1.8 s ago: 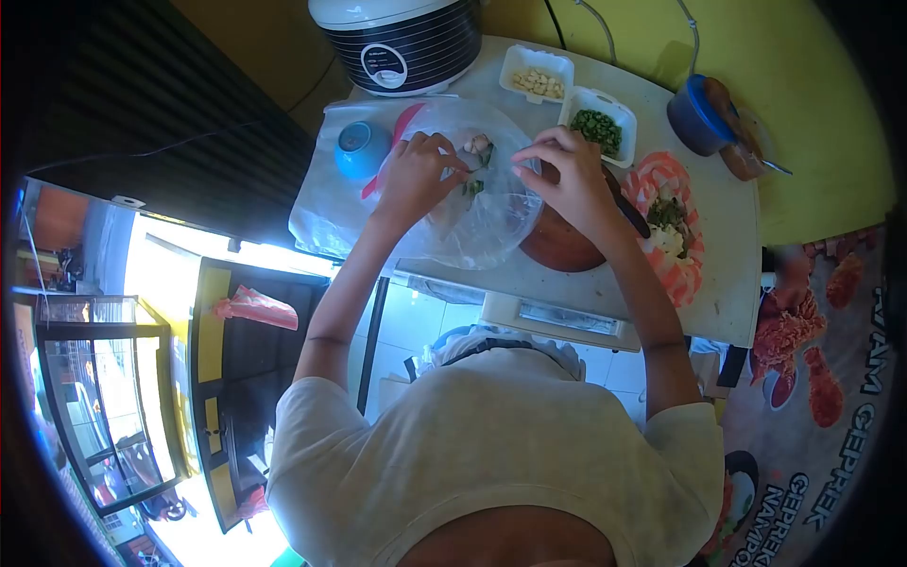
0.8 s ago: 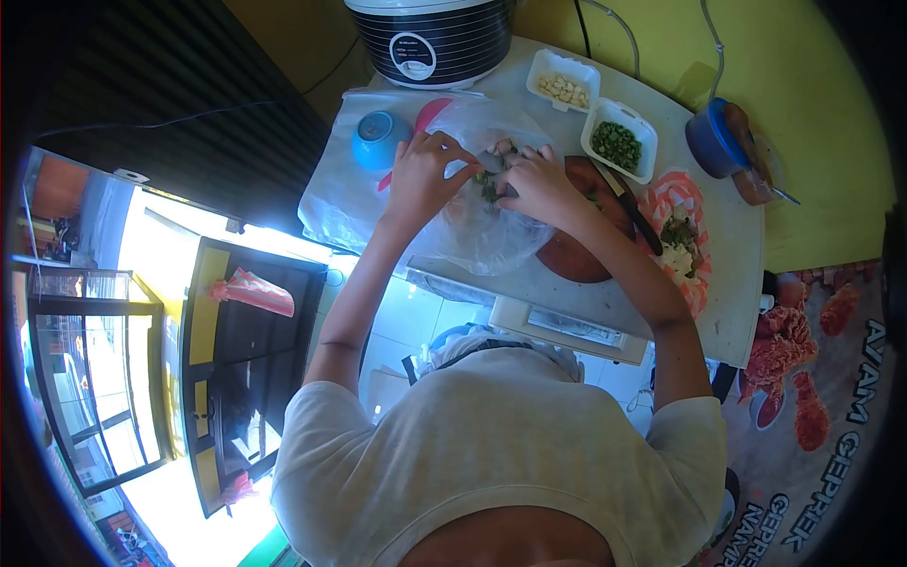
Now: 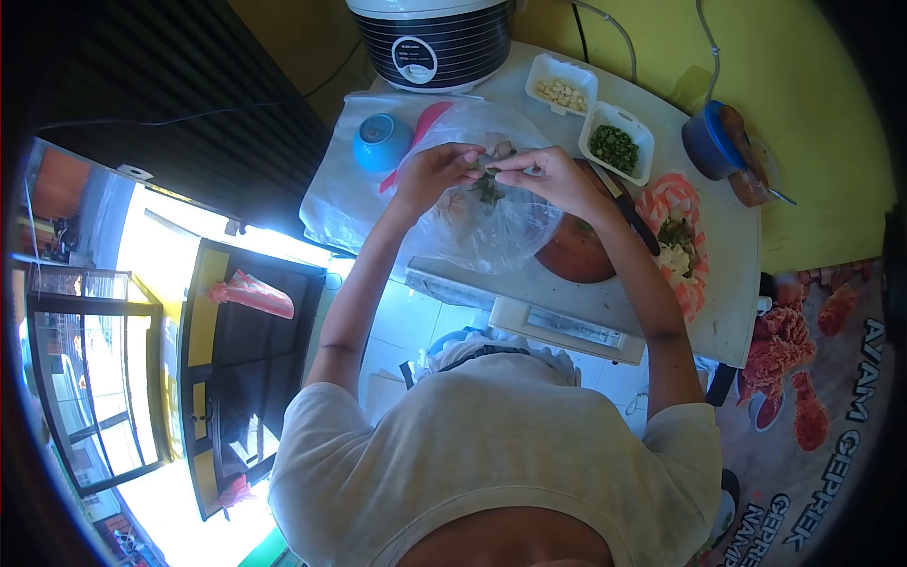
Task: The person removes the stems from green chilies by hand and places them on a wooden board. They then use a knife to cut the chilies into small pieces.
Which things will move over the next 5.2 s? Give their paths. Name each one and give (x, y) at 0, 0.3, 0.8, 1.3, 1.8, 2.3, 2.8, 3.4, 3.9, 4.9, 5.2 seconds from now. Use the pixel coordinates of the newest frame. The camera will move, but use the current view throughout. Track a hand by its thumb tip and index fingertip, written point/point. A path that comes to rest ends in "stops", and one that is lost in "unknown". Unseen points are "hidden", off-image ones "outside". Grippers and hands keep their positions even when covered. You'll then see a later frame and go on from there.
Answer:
small green chili: (488, 173) (492, 178) (505, 190) (514, 198) (536, 196) (547, 189) (568, 184) (591, 205) (597, 212) hidden hidden
left hand: (472, 153)/(481, 152) (486, 169)/(493, 165) (499, 188)/(503, 185) (512, 205)/(513, 195) (526, 198)/(531, 193) (533, 189)/(539, 177) (561, 192)/(559, 182) (579, 215)/(582, 199) (595, 214)/(596, 201) (475, 183)/(470, 180) (467, 170)/(464, 159)
right hand: (499, 183)/(489, 168) (506, 195)/(507, 185) (516, 200)/(516, 188) (523, 201)/(520, 191) (548, 196)/(541, 189) (556, 203)/(552, 192) (577, 199)/(584, 183) (687, 234)/(690, 231) (688, 236)/(695, 222) (486, 190)/(483, 180) (487, 176)/(485, 169)

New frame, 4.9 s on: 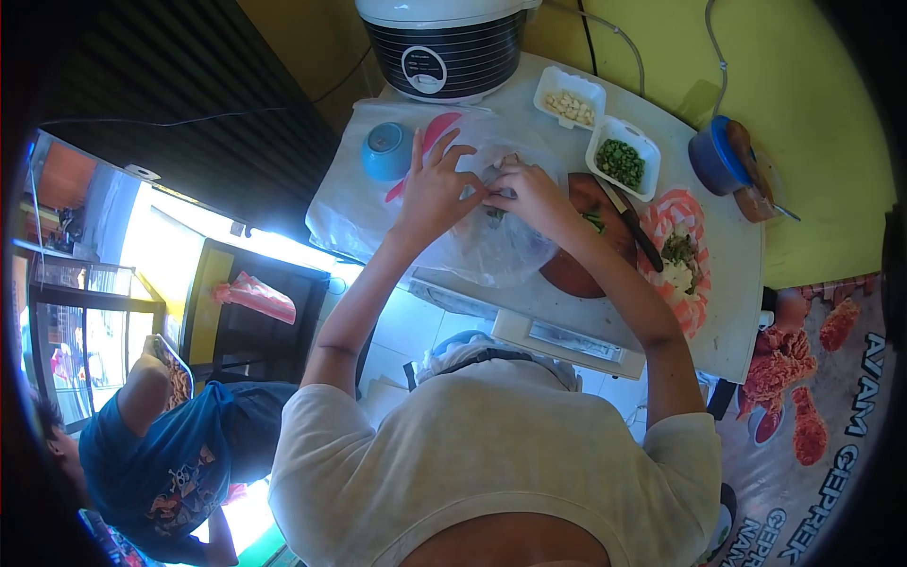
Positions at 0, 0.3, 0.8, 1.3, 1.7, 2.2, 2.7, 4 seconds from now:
small green chili: hidden hidden (483, 185) (488, 165) (496, 165) (517, 184) (544, 205) (589, 216)
left hand: (481, 195)/(476, 193) (474, 183)/(471, 172) (461, 182)/(466, 172) (480, 174)/(484, 158) (485, 176)/(493, 153) (516, 199)/(529, 206) (534, 208)/(543, 209) (579, 218)/(580, 212)
right hand: (492, 203)/(490, 193) (493, 188)/(492, 181) (489, 194)/(490, 187) (491, 172)/(485, 166) (501, 178)/(494, 169) (527, 184)/(512, 185) (556, 214)/(551, 204) (602, 222)/(605, 209)

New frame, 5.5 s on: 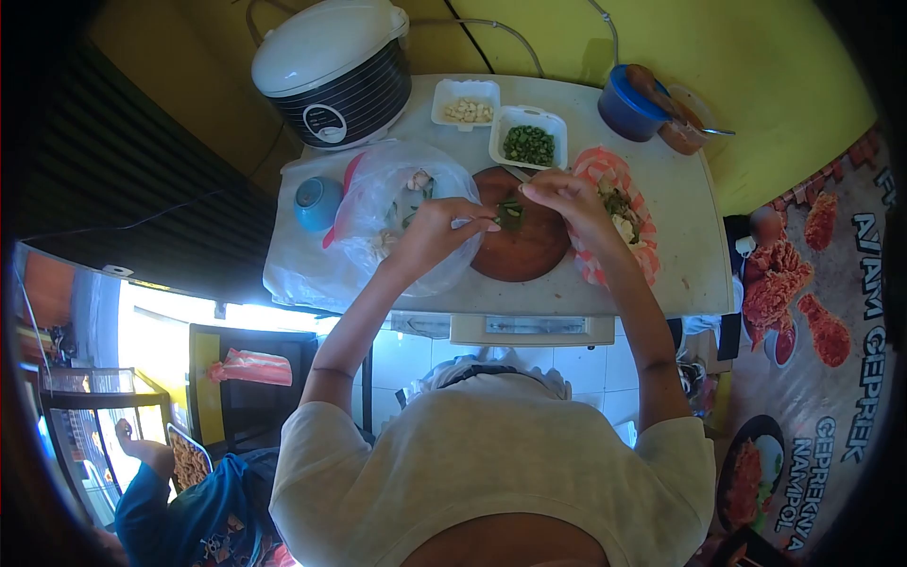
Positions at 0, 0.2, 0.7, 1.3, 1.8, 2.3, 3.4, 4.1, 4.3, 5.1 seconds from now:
small green chili: hidden hidden hidden hidden hidden hidden (406, 202) (398, 199) (397, 209) (409, 220)
left hand: (488, 228)/(489, 215) (484, 217)/(481, 204) (494, 211)/(493, 201) (390, 195)/(388, 186) (395, 242)/(383, 221) (385, 220)/(376, 205) (363, 215)/(367, 204) (393, 214)/(394, 201) (394, 217)/(399, 203) (401, 232)/(414, 226)
right hand: (526, 192)/(521, 194) (611, 186)/(617, 174) (616, 206)/(619, 192) (533, 206)/(530, 190) (411, 223)/(414, 212) (393, 208)/(389, 209) (409, 191)/(402, 188) (409, 196)/(398, 181) (401, 209)/(395, 197) (413, 217)/(412, 212)

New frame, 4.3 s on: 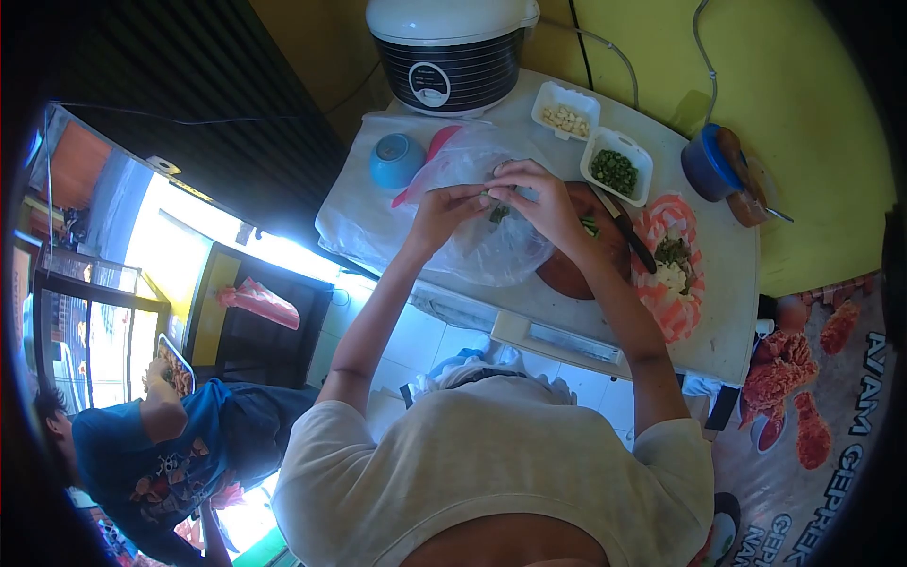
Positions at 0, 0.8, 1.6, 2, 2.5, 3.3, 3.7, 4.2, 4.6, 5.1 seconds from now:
small green chili: (488, 193) (498, 208) (504, 205) (504, 200) (556, 217) (586, 215) hidden hidden hidden hidden
left hand: (482, 199)/(487, 187) (488, 217)/(500, 215) (498, 215)/(502, 204) (499, 210)/(496, 197) (546, 220)/(550, 211) (579, 216)/(587, 202) (552, 193)/(551, 176) (487, 185)/(486, 182) (485, 188)/(482, 178) (492, 198)/(495, 192)
right hand: (494, 194)/(491, 181) (505, 207)/(503, 201) (506, 207)/(510, 195) (511, 209)/(513, 197) (574, 205)/(576, 195) (675, 253)/(680, 242) (611, 229)/(615, 219) (504, 204)/(501, 196) (504, 206)/(505, 199) (512, 198)/(507, 191)

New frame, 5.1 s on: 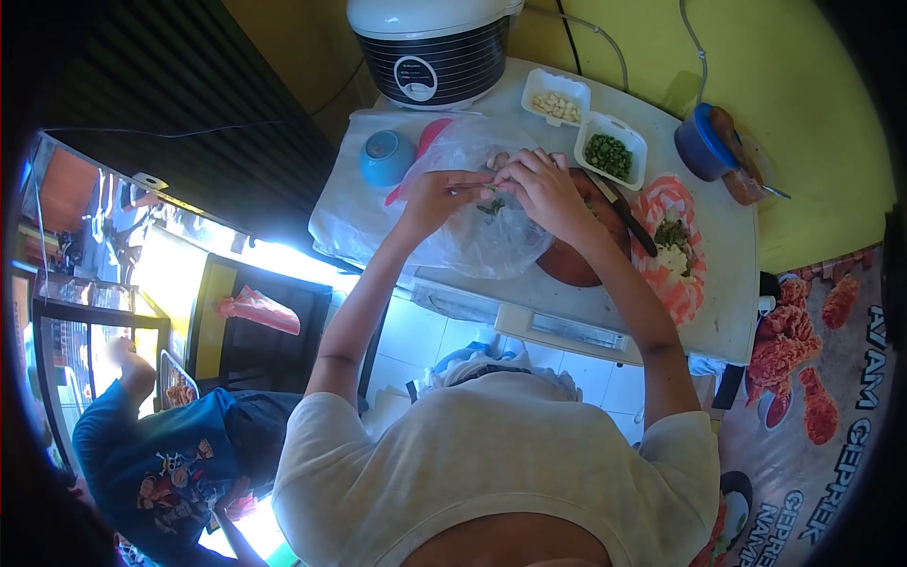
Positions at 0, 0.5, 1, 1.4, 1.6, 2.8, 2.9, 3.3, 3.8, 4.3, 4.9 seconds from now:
small green chili: (493, 184) (511, 192) (515, 192) (522, 190) (519, 194) (586, 212) (588, 215) hidden hidden hidden hidden
left hand: (487, 190)/(489, 184) (502, 198)/(509, 199) (505, 203)/(510, 195) (510, 195)/(519, 194) (509, 204)/(511, 195) (576, 216)/(574, 207) (579, 219)/(580, 211) (581, 223)/(585, 213) (496, 176)/(498, 169) (473, 210)/(472, 205) (465, 198)/(462, 194)
right hand: (507, 189)/(502, 182) (527, 186)/(523, 180) (523, 197)/(522, 188) (529, 198)/(533, 184) (532, 200)/(535, 185) (676, 231)/(681, 224) (680, 226)/(686, 218) (601, 248)/(604, 239) (588, 244)/(591, 233) (494, 223)/(498, 217) (501, 210)/(499, 202)

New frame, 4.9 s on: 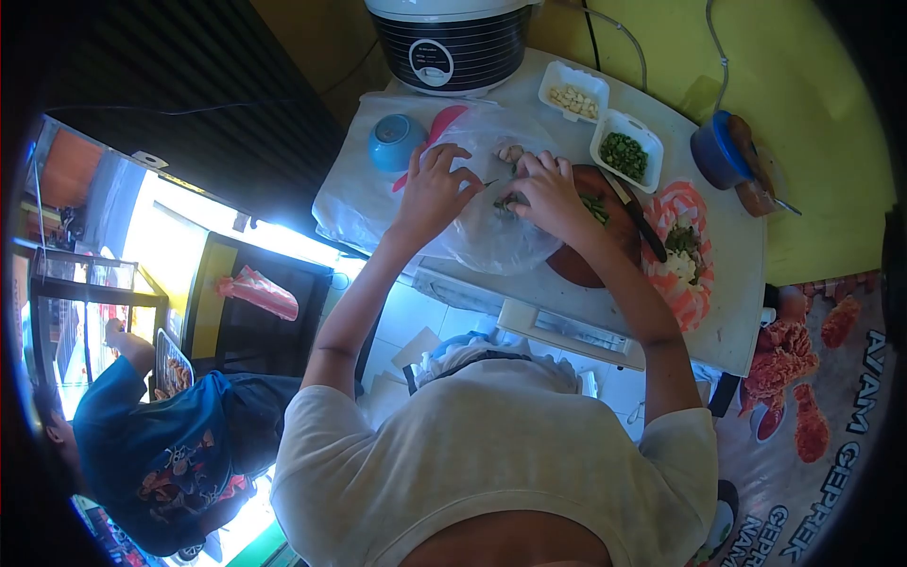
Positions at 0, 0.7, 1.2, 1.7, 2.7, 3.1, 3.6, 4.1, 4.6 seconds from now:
small green chili: (506, 200) (503, 169) (508, 185) (517, 183) (525, 186) (528, 228) (563, 238) (595, 218) (603, 242)
left hand: (476, 190)/(473, 185) (491, 179)/(487, 172) (503, 192)/(501, 186) (509, 186)/(517, 186) (516, 204)/(525, 197) (514, 234)/(523, 226) (551, 242)/(561, 236) (585, 219)/(587, 213) (599, 250)/(593, 240)
right hand: (512, 203)/(511, 195) (511, 169)/(499, 160) (518, 185)/(506, 172) (525, 194)/(525, 152) (531, 191)/(533, 179) (533, 231)/(530, 215) (571, 237)/(564, 228) (681, 221)/(686, 216) (647, 230)/(650, 208)

